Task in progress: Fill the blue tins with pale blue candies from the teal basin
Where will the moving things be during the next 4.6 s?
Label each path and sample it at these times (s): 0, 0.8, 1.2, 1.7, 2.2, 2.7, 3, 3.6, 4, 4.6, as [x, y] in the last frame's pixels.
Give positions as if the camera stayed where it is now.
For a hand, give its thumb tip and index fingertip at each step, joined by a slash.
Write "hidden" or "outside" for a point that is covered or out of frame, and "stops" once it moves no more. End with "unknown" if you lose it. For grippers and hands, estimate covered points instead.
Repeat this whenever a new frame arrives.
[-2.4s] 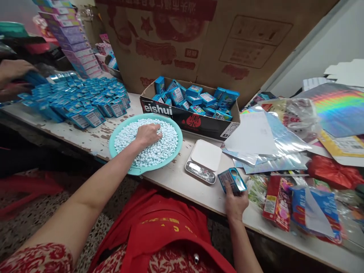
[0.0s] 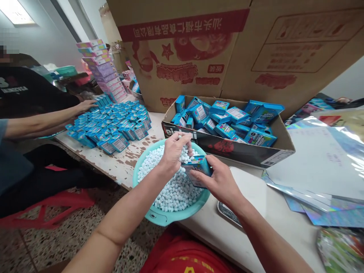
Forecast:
blue candy tin: [197, 168] [203, 166] [202, 166] [217, 166] [217, 170] [192, 163] [192, 161] [196, 161] stops
handful of pale blue candies: [185, 154] [191, 154] hidden hidden hidden [176, 150] [180, 150] [184, 150] [185, 151] hidden
left hand: [195, 135]/[188, 138] [200, 132]/[196, 137] [207, 132]/[202, 138] [193, 163]/[191, 160] [188, 158]/[185, 159] [178, 131]/[177, 138] [187, 131]/[180, 135] [192, 129]/[185, 136] [190, 127]/[186, 135] [195, 128]/[192, 133]
right hand: [192, 170]/[196, 164] [197, 169]/[200, 163] [197, 168]/[200, 161] [215, 171]/[218, 159] [214, 170]/[217, 164] [186, 168]/[190, 162] [188, 165]/[191, 158] [191, 164]/[195, 160] [191, 165]/[194, 159] [194, 164]/[197, 156]

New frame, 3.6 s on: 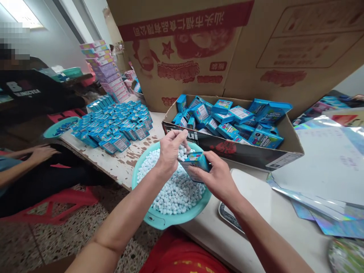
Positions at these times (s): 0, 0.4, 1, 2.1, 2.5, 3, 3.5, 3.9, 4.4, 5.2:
blue candy tin: [195, 164] [196, 162] [197, 163] [215, 168] [192, 170] [192, 166] [196, 169] [255, 181] [257, 185] [259, 188]
handful of pale blue candies: [183, 152] [183, 153] hidden hidden [174, 154] [179, 154] hidden hidden hidden hidden
left hand: [191, 130]/[183, 138] [188, 128]/[185, 136] [193, 129]/[190, 135] [189, 166]/[188, 168] [175, 136]/[175, 141] [187, 131]/[181, 137] [202, 140]/[197, 146] [189, 144]/[187, 145] [232, 110]/[220, 101] [174, 152]/[171, 140]
right hand: [189, 167]/[193, 163] [190, 168]/[193, 162] [193, 167]/[196, 159] [212, 174]/[216, 162] [188, 176]/[190, 165] [188, 173]/[189, 164] [189, 174]/[191, 163] [248, 184]/[254, 176] [257, 190]/[272, 183] [210, 232]/[197, 190]

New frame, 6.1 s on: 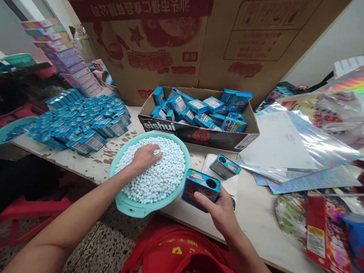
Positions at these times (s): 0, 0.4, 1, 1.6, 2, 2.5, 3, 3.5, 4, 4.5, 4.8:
blue candy tin: [201, 190] [221, 199] [208, 193] [166, 151] [163, 153] [164, 148] [163, 147] [173, 152] [180, 151] [171, 154] [159, 152]
handful of pale blue candies: hidden [149, 151] [147, 148] [152, 140] [156, 142] [153, 137] hidden hidden hidden [141, 148] [141, 137]
left hand: [161, 152]/[160, 151] [155, 139]/[153, 141] [147, 136]/[149, 139] [152, 120]/[150, 127] [163, 122]/[156, 123] [157, 118]/[153, 121] [158, 116]/[155, 121] [150, 122]/[153, 131] [165, 156]/[163, 153] [145, 134]/[146, 138] [139, 120]/[140, 128]
right hand: [198, 193]/[199, 181] [240, 180]/[213, 170] [215, 163]/[188, 166] [156, 153]/[163, 144] [157, 156]/[162, 145] [157, 150]/[164, 141] [157, 150]/[163, 141] [166, 150]/[174, 142] [175, 150]/[183, 142] [168, 152]/[177, 144] [154, 154]/[160, 145]

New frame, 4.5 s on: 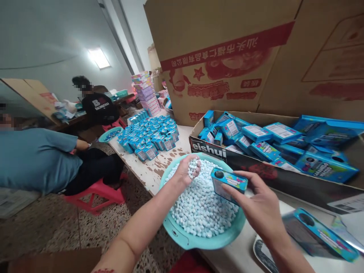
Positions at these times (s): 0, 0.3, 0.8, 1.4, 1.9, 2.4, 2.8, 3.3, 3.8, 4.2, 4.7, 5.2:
blue candy tin: [229, 186] [214, 179] [215, 175] [219, 176] [221, 181] [242, 206] [259, 213] [227, 191] [220, 184] [225, 183] [242, 198] outside
handful of pale blue candies: [193, 168] [198, 160] [204, 163] hidden hidden hidden hidden [198, 165] [211, 176] hidden hidden hidden
left hand: [199, 156]/[198, 159] [200, 144]/[198, 150] [209, 142]/[204, 150] [218, 144]/[213, 156] [223, 148]/[218, 153] [221, 156]/[215, 160] [223, 188]/[219, 186] [202, 150]/[202, 157] [219, 147]/[212, 157] [233, 153]/[221, 160] [215, 170]/[211, 170] [277, 196]/[277, 192]
right hand: [227, 184]/[235, 175] [208, 180]/[215, 172] [209, 179]/[215, 170] [211, 178]/[218, 169] [214, 181]/[221, 172] [245, 215]/[249, 195] [254, 221]/[262, 203] [223, 195]/[229, 183] [211, 186]/[218, 176] [215, 184]/[220, 175] [238, 202]/[246, 190] outside

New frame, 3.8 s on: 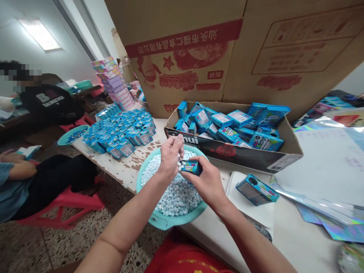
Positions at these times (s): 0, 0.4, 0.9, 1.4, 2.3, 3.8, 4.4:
blue candy tin: [257, 190] [257, 190] [257, 190] [257, 190] [210, 171] [216, 181] [259, 192]
blue candy tin: [191, 168] [194, 166] [206, 175] [336, 255] [336, 260] stops
left hand: [185, 134]/[181, 144] [196, 137]/[189, 146] [186, 157]/[184, 157] [233, 169]/[234, 166] [185, 152]/[197, 157] [187, 152]/[190, 154] [200, 159]/[199, 157]
right hand: [183, 170]/[188, 161] [186, 169]/[190, 160] [203, 179]/[210, 168] [331, 251]/[359, 251] [210, 181]/[212, 168] [213, 190]/[216, 183] [253, 197]/[265, 189]

